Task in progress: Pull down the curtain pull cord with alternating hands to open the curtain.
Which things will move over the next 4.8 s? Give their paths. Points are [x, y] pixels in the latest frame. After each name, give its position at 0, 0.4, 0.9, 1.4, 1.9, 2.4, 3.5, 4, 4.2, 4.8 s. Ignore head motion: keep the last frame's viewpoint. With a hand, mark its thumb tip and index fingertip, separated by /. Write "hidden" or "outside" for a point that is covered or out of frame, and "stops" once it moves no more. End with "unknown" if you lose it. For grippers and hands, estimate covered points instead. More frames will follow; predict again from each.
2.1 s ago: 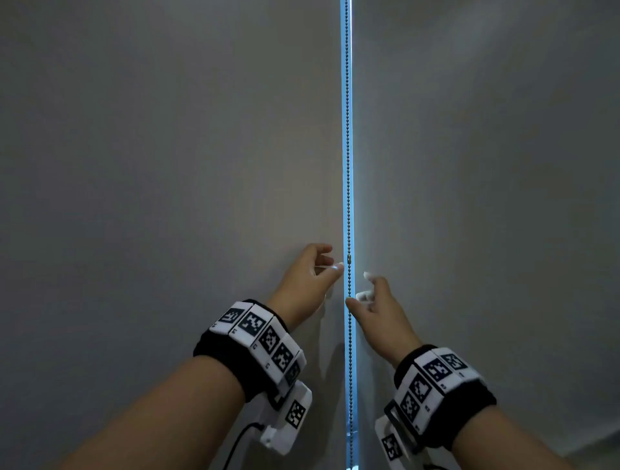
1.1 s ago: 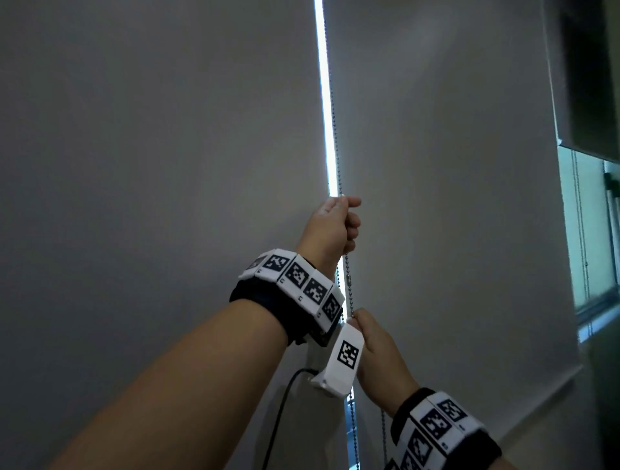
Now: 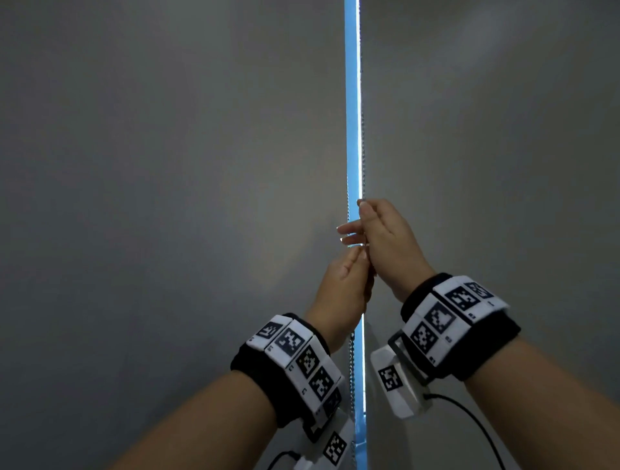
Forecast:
metal bead pull chain: [364, 242] [371, 241] [369, 237] [362, 232] [359, 248] [371, 261] [369, 267] [374, 260] [373, 258] [370, 263]
gray roller blind: [174, 235] [171, 232] [181, 226] [190, 224] [179, 236] [177, 259] [184, 221] [185, 207] [186, 197] [196, 170]
left hand: [368, 249]/[381, 265] [378, 286]/[388, 316] [360, 173]/[383, 189] [365, 178]/[362, 195] [362, 277]/[364, 304] [356, 287]/[389, 316] [377, 312]/[373, 336] [348, 277]/[391, 302] [350, 203]/[384, 225] [369, 216]/[365, 236]
right hand: [362, 204]/[351, 207] [368, 202]/[372, 230] [364, 264]/[368, 293] [364, 304]/[353, 332] [368, 216]/[354, 222] [363, 250]/[368, 279] [374, 232]/[359, 238] [370, 238]/[372, 264] [368, 260]/[366, 284] [379, 339]/[358, 361]

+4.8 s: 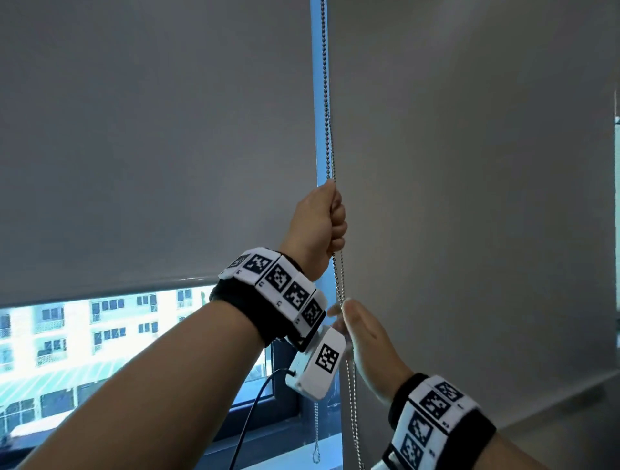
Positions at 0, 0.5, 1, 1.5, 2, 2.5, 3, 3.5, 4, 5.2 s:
metal bead pull chain: [335, 233] [339, 253] [332, 232] [333, 228] [328, 229] [334, 231] [328, 246] [316, 234] [325, 241] [320, 222]
gray roller blind: [159, 145] [144, 111] [146, 90] [149, 61] [147, 28] [211, 8] hidden hidden hidden hidden
left hand: [333, 189]/[328, 207] [347, 280]/[343, 308] [306, 223]/[358, 246] [325, 145]/[339, 167] [330, 228]/[323, 254] [341, 284]/[365, 316] [330, 169]/[349, 184] [316, 178]/[314, 203] [336, 284]/[344, 303] [320, 202]/[318, 225]
right hand: [344, 301]/[326, 322] [339, 193]/[323, 202] [326, 219]/[321, 249] [326, 295]/[323, 316] [348, 236]/[323, 246] [332, 201]/[331, 228] [319, 274]/[326, 300] [334, 264]/[307, 276] [323, 174]/[307, 194] [343, 254]/[312, 268]

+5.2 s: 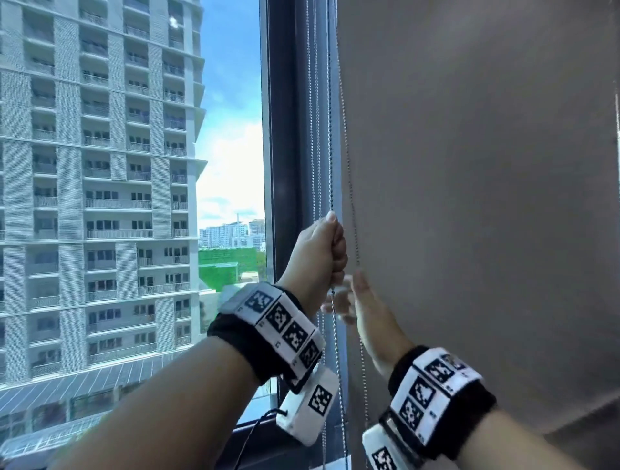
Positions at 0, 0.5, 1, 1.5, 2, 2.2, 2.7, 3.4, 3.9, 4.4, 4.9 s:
metal bead pull chain: [333, 237] [345, 252] [342, 252] [347, 242] [358, 251] [356, 252] [345, 249] [336, 242] [349, 244] [351, 232] [352, 221]
left hand: [333, 216]/[331, 240] [350, 301]/[350, 328] [338, 185]/[355, 198] [346, 162]/[344, 188] [362, 256]/[357, 284] [362, 282]/[352, 314] [339, 166]/[367, 191] [340, 207]/[335, 234] [355, 247]/[348, 274] [339, 260]/[360, 272] [335, 177]/[300, 170]
right hand: [357, 270]/[323, 284] [345, 203]/[340, 227] [338, 278]/[338, 305] [348, 302]/[325, 326] [355, 196]/[327, 213] [352, 196]/[350, 231] [341, 257]/[338, 289] [368, 256]/[333, 270] [346, 189]/[336, 210] [349, 195]/[343, 216] [351, 203]/[347, 224]

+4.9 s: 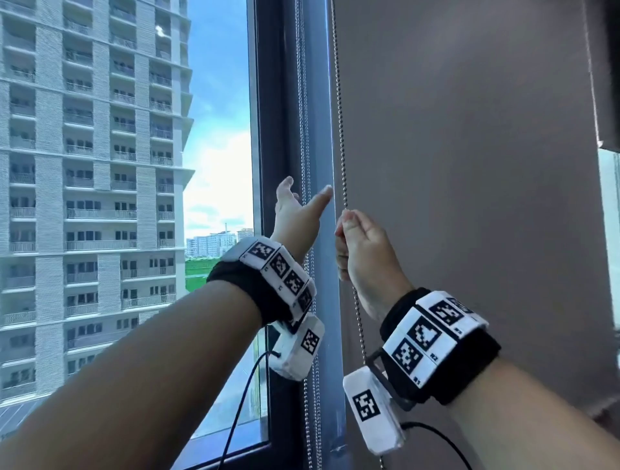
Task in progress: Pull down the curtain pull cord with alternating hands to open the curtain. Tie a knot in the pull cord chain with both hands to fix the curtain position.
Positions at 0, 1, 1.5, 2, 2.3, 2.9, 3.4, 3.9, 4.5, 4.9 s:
metal bead pull chain: [348, 233] [364, 236] [347, 268] [316, 286] [319, 290] [326, 240] [326, 243] [331, 241] [322, 239] [326, 240]
left hand: [328, 186]/[291, 178] [362, 200]/[376, 220] [352, 240]/[362, 254] [332, 281]/[327, 291] [342, 278]/[312, 290] [300, 204]/[304, 230] [310, 226]/[326, 241] [313, 219]/[318, 234] [312, 233]/[312, 223] [312, 234]/[324, 229]
right hand: [346, 214]/[342, 237] [367, 238]/[356, 251] [340, 288]/[327, 302] [317, 308]/[322, 335] [328, 283]/[326, 306] [334, 259]/[332, 263] [319, 231]/[312, 233] [326, 240]/[324, 232] [326, 246]/[319, 234] [330, 245]/[325, 230]

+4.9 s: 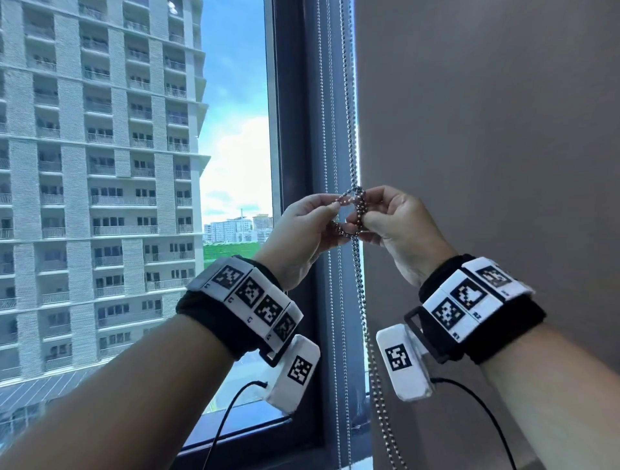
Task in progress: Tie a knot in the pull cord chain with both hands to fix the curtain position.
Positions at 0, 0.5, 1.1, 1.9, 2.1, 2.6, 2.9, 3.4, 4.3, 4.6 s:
metal bead pull chain: [353, 213] [353, 215] [345, 215] [337, 219] [337, 216] [344, 221] [344, 225] [335, 224] [333, 234] [344, 228]
left hand: [337, 207]/[350, 203] [340, 196]/[343, 203] [337, 203]/[339, 206] [329, 200]/[332, 207] [335, 198]/[340, 205] [335, 200]/[339, 203] [345, 217]/[350, 215] [333, 207]/[337, 214] [339, 218]/[340, 211] [330, 225]/[349, 200]
right hand: [356, 219]/[352, 202] [353, 215]/[355, 201] [347, 216]/[348, 208] [342, 217]/[339, 211] [347, 212]/[344, 214] [348, 264]/[352, 294] [378, 248]/[367, 240] [353, 262]/[335, 286] [330, 283]/[310, 289] [352, 234]/[344, 251]

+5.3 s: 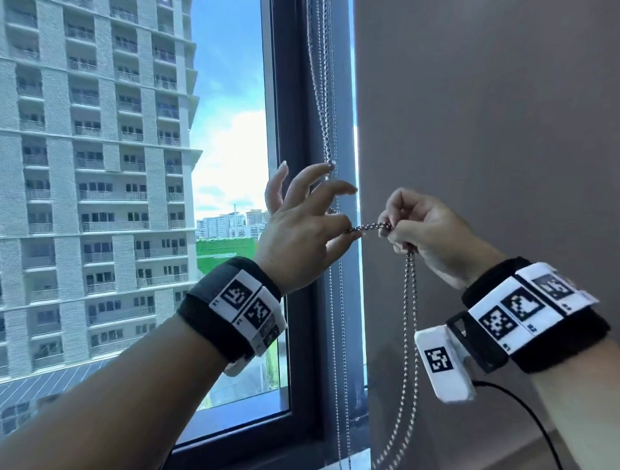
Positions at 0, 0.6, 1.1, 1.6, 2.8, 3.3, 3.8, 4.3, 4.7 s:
metal bead pull chain: [363, 228] [355, 205] [344, 194] [347, 184] [340, 201] [343, 202] [348, 202] [336, 203] [340, 205]
left hand: [359, 229]/[339, 240] [354, 207]/[349, 218] [336, 187]/[341, 192] [332, 180]/[336, 182] [337, 191]/[349, 194] [335, 180]/[347, 186] [345, 180]/[358, 184] [324, 186]/[336, 188] [337, 197]/[340, 188]
right hand: [391, 236]/[395, 226] [361, 218]/[348, 206] [342, 183]/[339, 183] [352, 183]/[351, 164] [353, 182]/[341, 180] [352, 224]/[366, 248] [367, 193]/[388, 209] [372, 211]/[364, 208] [358, 233]/[352, 251]

